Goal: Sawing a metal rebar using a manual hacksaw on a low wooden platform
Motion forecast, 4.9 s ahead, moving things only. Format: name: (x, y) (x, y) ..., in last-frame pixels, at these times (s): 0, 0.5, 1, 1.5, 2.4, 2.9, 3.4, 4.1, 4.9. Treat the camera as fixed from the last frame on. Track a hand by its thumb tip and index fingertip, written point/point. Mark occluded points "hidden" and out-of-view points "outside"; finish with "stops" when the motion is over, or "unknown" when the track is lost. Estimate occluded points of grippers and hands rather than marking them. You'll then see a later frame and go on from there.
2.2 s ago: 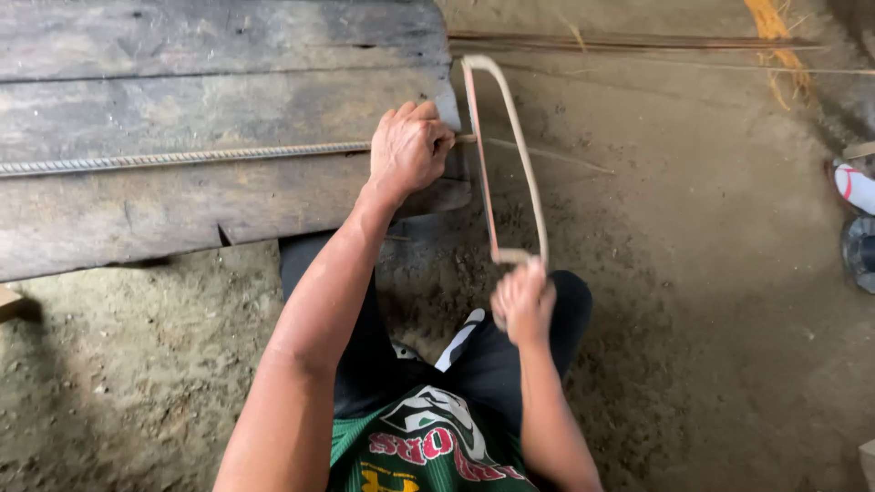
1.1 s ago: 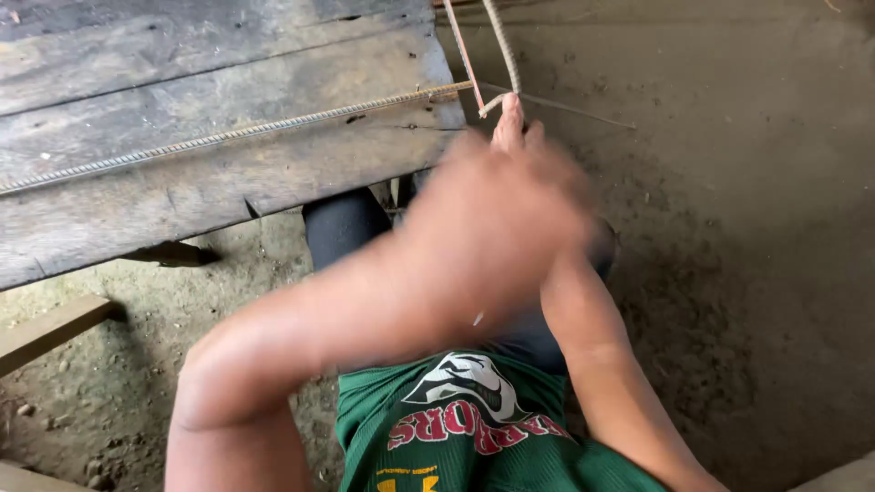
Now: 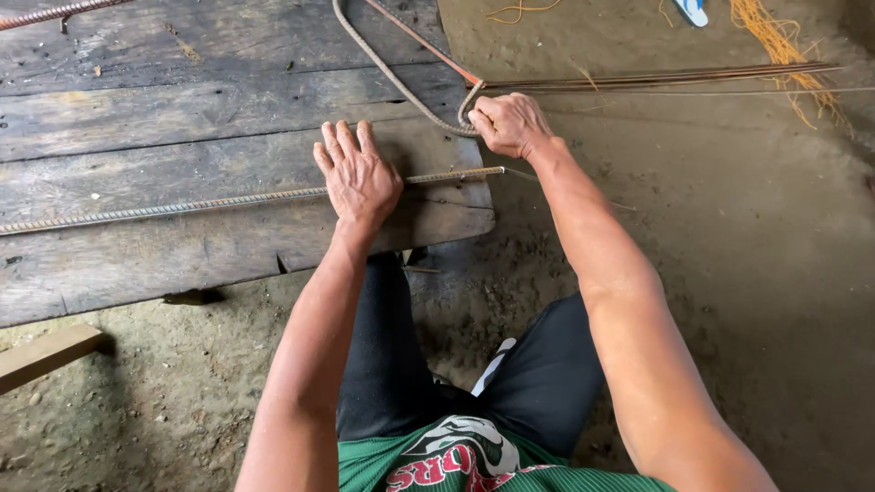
long ribbed rebar: (253, 198) (287, 193) (304, 190) (294, 193) (310, 191) (302, 188) (303, 192) (295, 192) (405, 135)
short rebar piece: (581, 191) (581, 191) (603, 177) (707, 171) (757, 343) (700, 399) (808, 418) (706, 336) (706, 336)
left hand: (385, 166)/(364, 128) (389, 165)/(369, 125) (385, 155)/(371, 115) (389, 150)/(373, 117) (392, 152)/(386, 119) (388, 148)/(385, 122) (386, 151)/(380, 123) (390, 145)/(380, 120) (390, 98)/(385, 84)
right hand: (473, 112)/(489, 119) (597, 186)/(591, 200) (612, 183)/(606, 179) (708, 178)/(683, 184) (741, 335)/(710, 326) (693, 387)/(682, 378) (772, 412)/(741, 400) (538, 270)/(526, 269) (408, 429)/(411, 399)

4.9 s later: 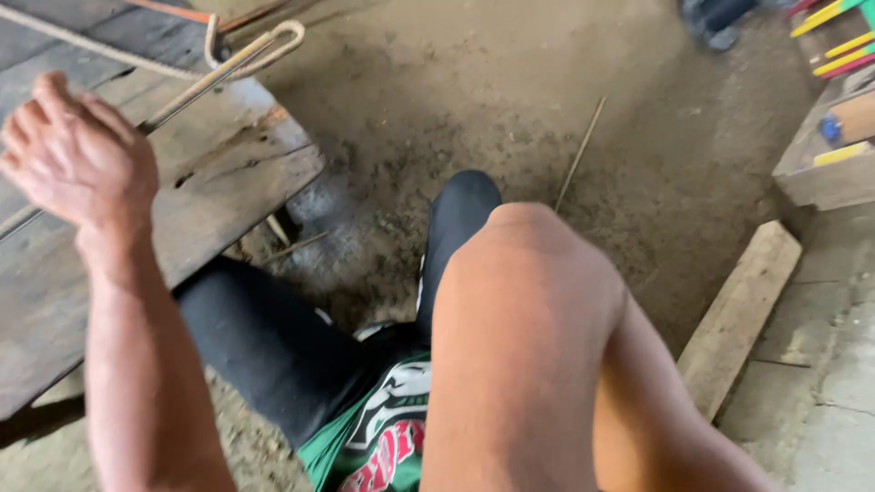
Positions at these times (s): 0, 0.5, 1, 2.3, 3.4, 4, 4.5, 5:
long ribbed rebar: (148, 127) (75, 173) (19, 248) (78, 224) outside outside outside outside
short rebar piece: (294, 246) (294, 246) hidden hidden (316, 218) (349, 212) (575, 148) (474, 151)
left hand: (78, 93)/(61, 77) (70, 91)/(53, 83) (141, 129)/(131, 163) (136, 132)/(114, 141) (129, 149)/(112, 156) (127, 136)/(107, 148) (100, 151)/(31, 99) (344, 213)/(331, 221)
right hand: (272, 441)/(266, 410) outside/(211, 489) (350, 258)/(353, 259) (315, 230)/(319, 231) (368, 200)/(367, 201) (490, 110)/(481, 119) outside outside

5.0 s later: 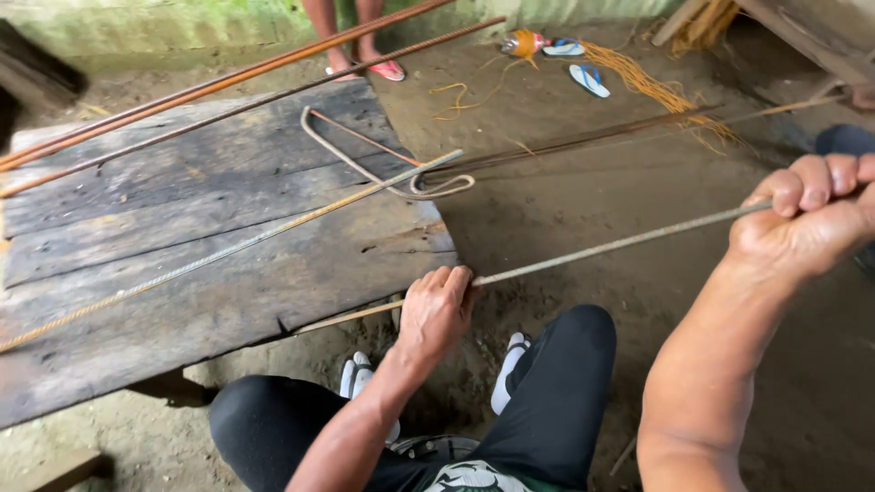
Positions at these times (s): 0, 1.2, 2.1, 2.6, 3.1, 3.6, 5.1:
long ribbed rebar: (232, 249) (233, 242) (232, 239) (145, 276) (143, 284) (221, 243) (238, 240)
short rebar piece: (588, 253) (259, 238) (258, 237) (246, 240) (245, 243) (252, 240) (256, 239)
left hand: (475, 284)/(464, 286) (248, 255)/(212, 256) (241, 252)/(207, 254) (208, 257)/(213, 246) (259, 250)/(214, 261) (246, 250)/(214, 258) (236, 249)/(215, 255)
right hand: (870, 164)/(865, 179) (444, 162)/(474, 143) (438, 160)/(462, 144) (439, 153)/(461, 143) (428, 157)/(462, 147) (445, 158)/(464, 146) (439, 161)/(458, 148)

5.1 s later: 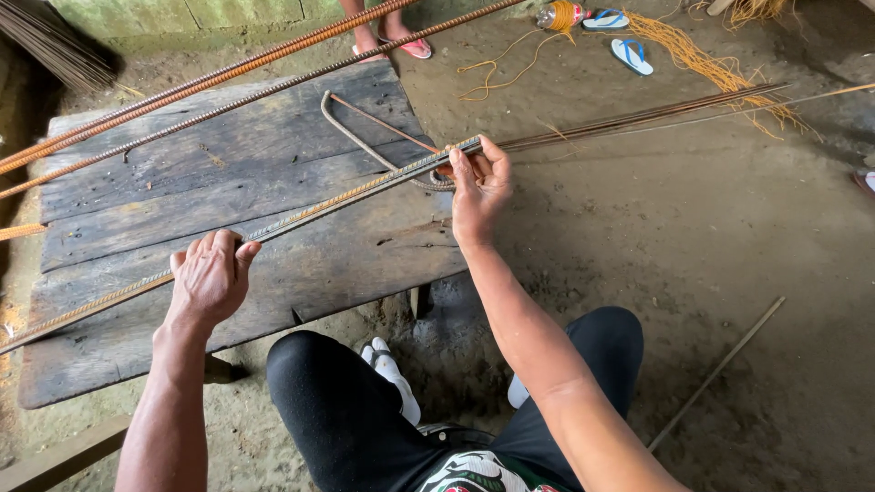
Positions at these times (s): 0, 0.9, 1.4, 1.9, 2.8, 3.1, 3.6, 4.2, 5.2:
long ribbed rebar: (253, 236) (245, 242) (252, 238) (251, 240) (379, 200) (335, 246) (374, 247) (412, 223) (424, 226)
short rebar piece: (273, 234) (272, 238) (276, 237) (275, 237) (429, 179) (495, 195) (567, 196) (584, 168) (605, 190)
left hand: (256, 243)/(237, 247) (256, 246)/(231, 254) (254, 249)/(234, 251) (256, 249)/(232, 251) (491, 162)/(451, 174) (585, 171)/(548, 176) (631, 238)/(637, 216) (402, 234)/(403, 223) (300, 230)/(275, 216)
right hand: (458, 153)/(479, 139) (455, 156)/(488, 138) (458, 157)/(480, 146) (457, 159)/(481, 148) (333, 246)/(333, 209) (427, 186)/(407, 231) (597, 169)/(584, 199) (589, 144)/(589, 169) (601, 172)/(601, 191)

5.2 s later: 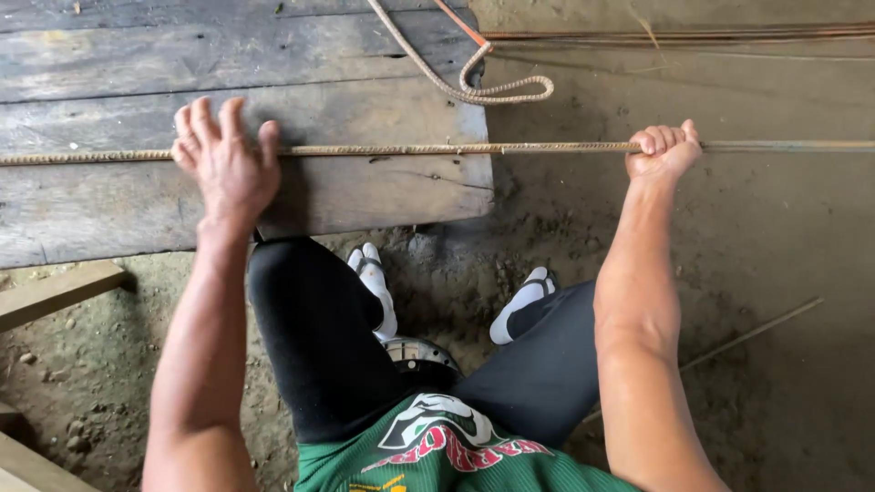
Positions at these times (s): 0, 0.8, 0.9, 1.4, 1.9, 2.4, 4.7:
long ribbed rebar: (437, 149) (473, 147) (476, 148) (464, 149) (456, 149) (459, 150) (509, 145)
short rebar piece: (684, 148) (700, 150) (701, 149) (694, 150) (693, 147) (697, 147) (461, 260)
left hand: (272, 128)/(240, 101) (477, 158)/(470, 145) (474, 157)/(466, 148) (434, 167)/(420, 147) (396, 157)/(381, 149) (483, 166)/(466, 149) (496, 144)/(481, 145)
right hand: (689, 120)/(679, 147) (693, 121)/(679, 151) (694, 121)/(678, 150) (689, 121)/(675, 149) (686, 121)/(674, 147) (691, 118)/(676, 146) (460, 246)/(449, 251)

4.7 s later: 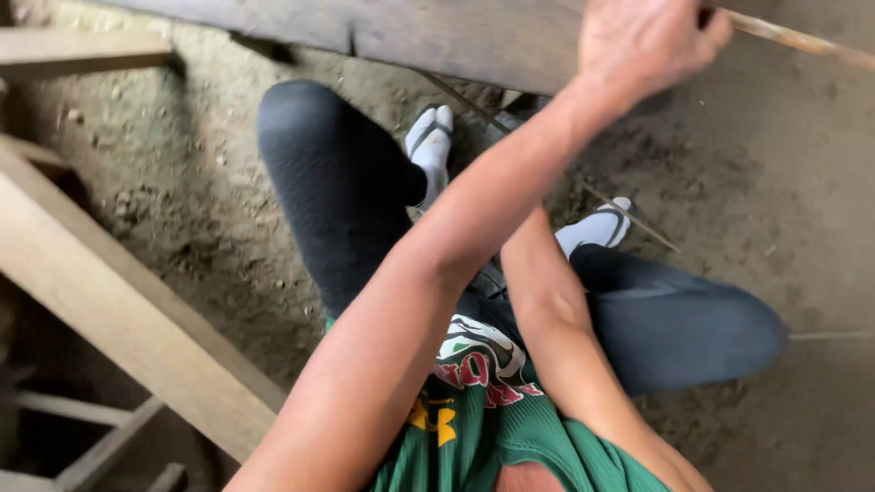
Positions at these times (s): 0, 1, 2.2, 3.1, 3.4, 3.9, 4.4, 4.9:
hacksaw with bent rebar frame: hidden outside (783, 163) (675, 158) (679, 153) (773, 30) outside (729, 106)
long ribbed rebar: (731, 19) outside outside outside outside outside outside outside
short rebar piece: (554, 161) (580, 158) stops
left hand: (715, 12)/(684, 7) (719, 23)/outside (705, 24)/outside (701, 23)/outside (696, 19)/outside (711, 20)/outside (702, 25)/(678, 3) (695, 12)/outside
right hand: (565, 145)/(548, 146) outside (668, 282)/(644, 283) (600, 278)/(590, 300) (600, 271)/(589, 297) (639, 190)/(624, 211) (712, 134)/(673, 148) (638, 246)/(630, 227)

